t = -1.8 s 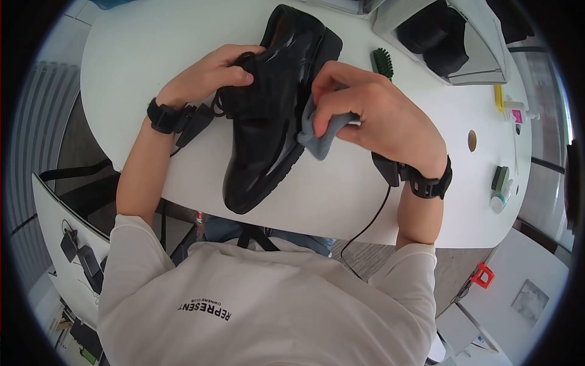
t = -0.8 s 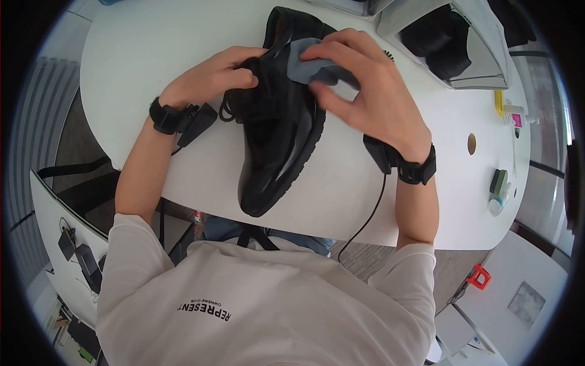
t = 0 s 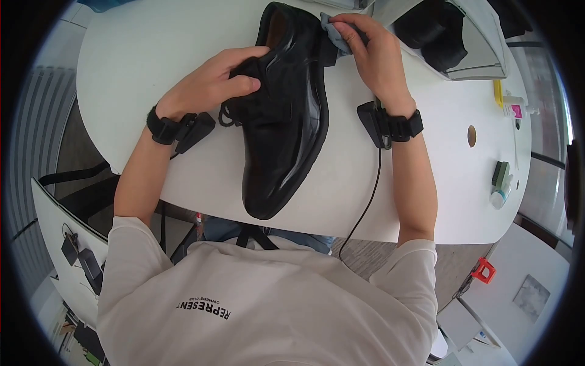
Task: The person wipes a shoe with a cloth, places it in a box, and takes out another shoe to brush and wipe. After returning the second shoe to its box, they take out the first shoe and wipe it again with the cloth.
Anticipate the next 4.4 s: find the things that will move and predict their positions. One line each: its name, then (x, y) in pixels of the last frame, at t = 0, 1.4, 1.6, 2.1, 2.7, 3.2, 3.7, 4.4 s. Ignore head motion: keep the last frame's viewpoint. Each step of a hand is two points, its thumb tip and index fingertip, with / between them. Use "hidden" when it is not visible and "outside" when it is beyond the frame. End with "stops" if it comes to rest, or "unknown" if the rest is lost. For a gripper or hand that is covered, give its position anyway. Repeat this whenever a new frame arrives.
black leather shoe: (284, 108) (290, 109) (290, 115) (297, 140) (294, 139) (290, 140) (288, 138) (286, 117)
gray-blue cloth: (338, 34) (324, 43) (324, 33) (331, 34) (356, 66) (366, 80) (325, 67) (261, 143)
left hand: (256, 83)/(274, 55) (267, 93)/(284, 64) (267, 104)/(287, 75) (276, 132)/(300, 108) (272, 128)/(297, 106) (269, 126)/(289, 106) (266, 127)/(289, 101) (264, 126)/(289, 95)
right hand: (340, 29)/(339, 23) (323, 49)/(320, 32) (323, 34)/(320, 19) (332, 32)/(326, 19) (348, 51)/(344, 47) (364, 65)/(363, 63) (330, 69)/(341, 64) (292, 163)/(284, 150)

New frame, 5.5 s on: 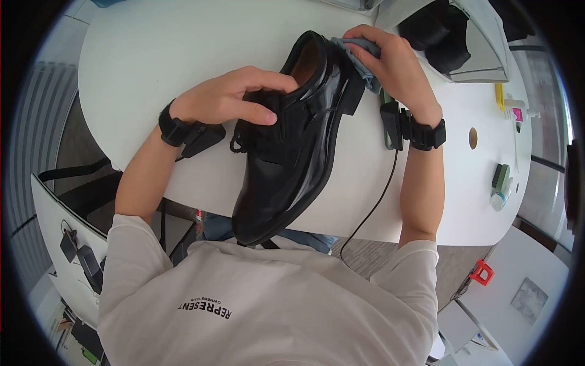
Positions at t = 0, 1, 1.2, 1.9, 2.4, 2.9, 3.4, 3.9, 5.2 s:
black leather shoe: (293, 135) (292, 135) (293, 135) (292, 136) (295, 134) (291, 137) (275, 180) (298, 135) (303, 133)
gray-blue cloth: (360, 57) (326, 40) (339, 41) (322, 42) (367, 95) (325, 48) (281, 91) (246, 185) (382, 53)
left hand: (271, 123)/(296, 99) (272, 119)/(292, 96) (271, 121)/(296, 96) (269, 121)/(292, 95) (271, 122)/(295, 98) (265, 118)/(286, 95) (249, 117)/(279, 95) (266, 121)/(288, 93) (300, 126)/(292, 100)
right hand: (353, 49)/(354, 40) (334, 38)/(328, 21) (345, 41)/(337, 28) (340, 38)/(324, 25) (365, 64)/(351, 53) (347, 54)/(333, 32) (289, 147)/(285, 141) (295, 233)/(293, 227) (397, 55)/(389, 41)

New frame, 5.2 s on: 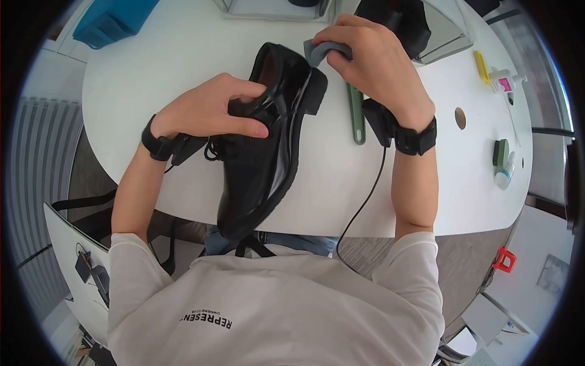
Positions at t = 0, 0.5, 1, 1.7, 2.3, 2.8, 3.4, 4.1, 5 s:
black leather shoe: (265, 139) (287, 41) (283, 80) (259, 69) (271, 60) (270, 64) (281, 63) (262, 16) (282, 58)
gray-blue cloth: (323, 51) (370, 36) (335, 44) (329, 44) outside (305, 14) (321, 24) (262, 68) (329, 15)
left hand: (258, 133)/(253, 112) (209, 51)/(214, 51) (228, 77)/(251, 65) (222, 31)/(245, 27) outside outside outside outside outside/(291, 10)
right hand: (337, 49)/(326, 39) (380, 35)/(354, 10) (328, 39)/(314, 19) (356, 55)/(339, 11) (301, 54)/(290, 10) (301, 62)/(300, 16) (302, 53)/(326, 12) (289, 121)/(273, 87) (317, 31)/(343, 4)

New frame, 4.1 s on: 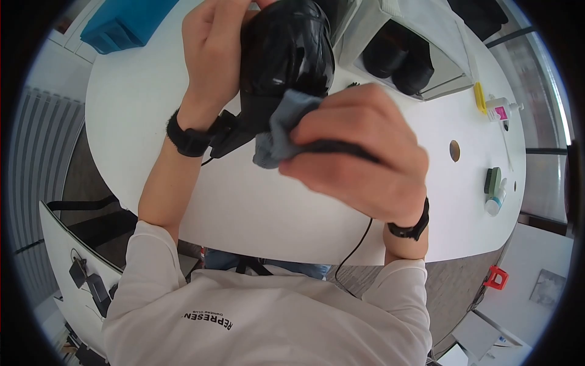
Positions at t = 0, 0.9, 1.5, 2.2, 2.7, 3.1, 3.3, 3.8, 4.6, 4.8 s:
black leather shoe: (286, 64) (306, 117) (276, 60) (303, 146) (283, 156) (286, 72) (278, 70) (295, 103) (274, 59) (287, 65)
gray-blue cloth: (288, 128) (358, 86) (301, 117) (358, 113) (320, 124) (293, 130) (326, 91) (359, 67) (318, 73) (357, 62)
left hand: outside/(263, 13) (316, 39)/(316, 63) (232, 28)/outside (281, 44)/(336, 93) (297, 26)/(292, 82) outside/(246, 27) outside/(249, 23) (276, 37)/(290, 38) outside/(256, 14) outside/(257, 12)
right hand: (308, 178)/(301, 154) (344, 99)/(373, 79) (306, 145)/(311, 138) (340, 130)/(386, 104) (315, 144)/(342, 126) (299, 144)/(303, 139) (320, 102)/(333, 90) (345, 66)/(363, 54) (312, 90)/(321, 77) (347, 55)/(358, 49)

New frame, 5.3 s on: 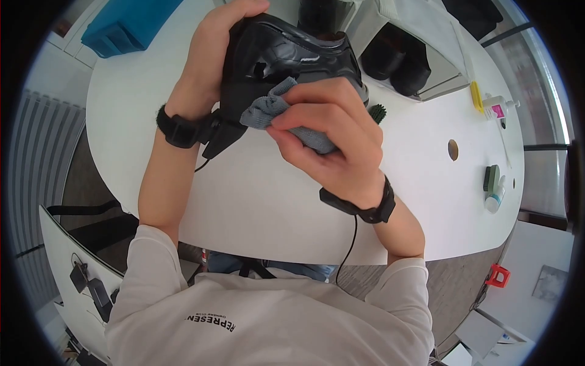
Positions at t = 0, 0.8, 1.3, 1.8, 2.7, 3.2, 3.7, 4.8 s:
black leather shoe: (288, 66) (294, 84) (284, 73) (289, 68) (290, 83) (282, 68) (284, 68) (271, 86)
gray-blue cloth: (279, 112) (363, 59) (337, 67) (360, 59) (364, 54) (339, 63) (325, 57) (296, 79)
left hand: (252, 2)/(265, 20) (255, 14)/(271, 25) (249, 4)/(260, 20) (244, 3)/(252, 19) (266, 7)/(259, 35) (248, 1)/(243, 25) (257, 0)/(258, 13) (268, 55)/(274, 46)
right hand: (282, 126)/(290, 116) (352, 58)/(361, 51) (330, 73)/(338, 66) (353, 54)/(358, 49) (362, 49)/(375, 40) (330, 69)/(342, 56) (328, 67)/(331, 59) (303, 92)/(300, 83)

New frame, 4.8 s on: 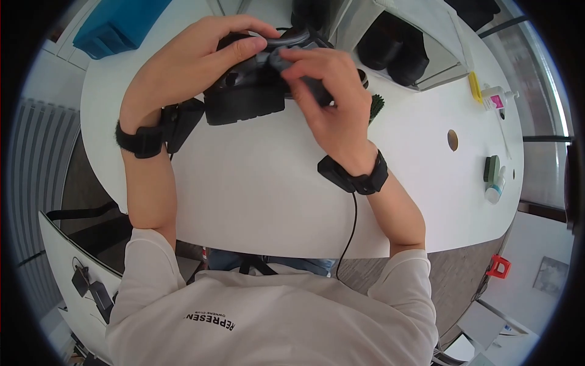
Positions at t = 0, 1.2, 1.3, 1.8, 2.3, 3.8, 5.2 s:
black leather shoe: (265, 78) (265, 63) (274, 60) (272, 73) (265, 75) (274, 73) (278, 77)
gray-blue cloth: (291, 70) (277, 70) (269, 80) (300, 67) (289, 72) (294, 101) (311, 69)
left hand: (260, 45)/(267, 37) (233, 43)/(242, 39) (237, 43)/(243, 38) (248, 70)/(239, 54) (269, 42)/(233, 55) (263, 48)/(257, 45) (270, 47)/(270, 42)
right hand: (298, 83)/(295, 73) (289, 90)/(280, 84) (285, 98)/(273, 92) (311, 70)/(305, 64) (300, 80)/(293, 71) (307, 104)/(299, 100) (313, 69)/(314, 48)

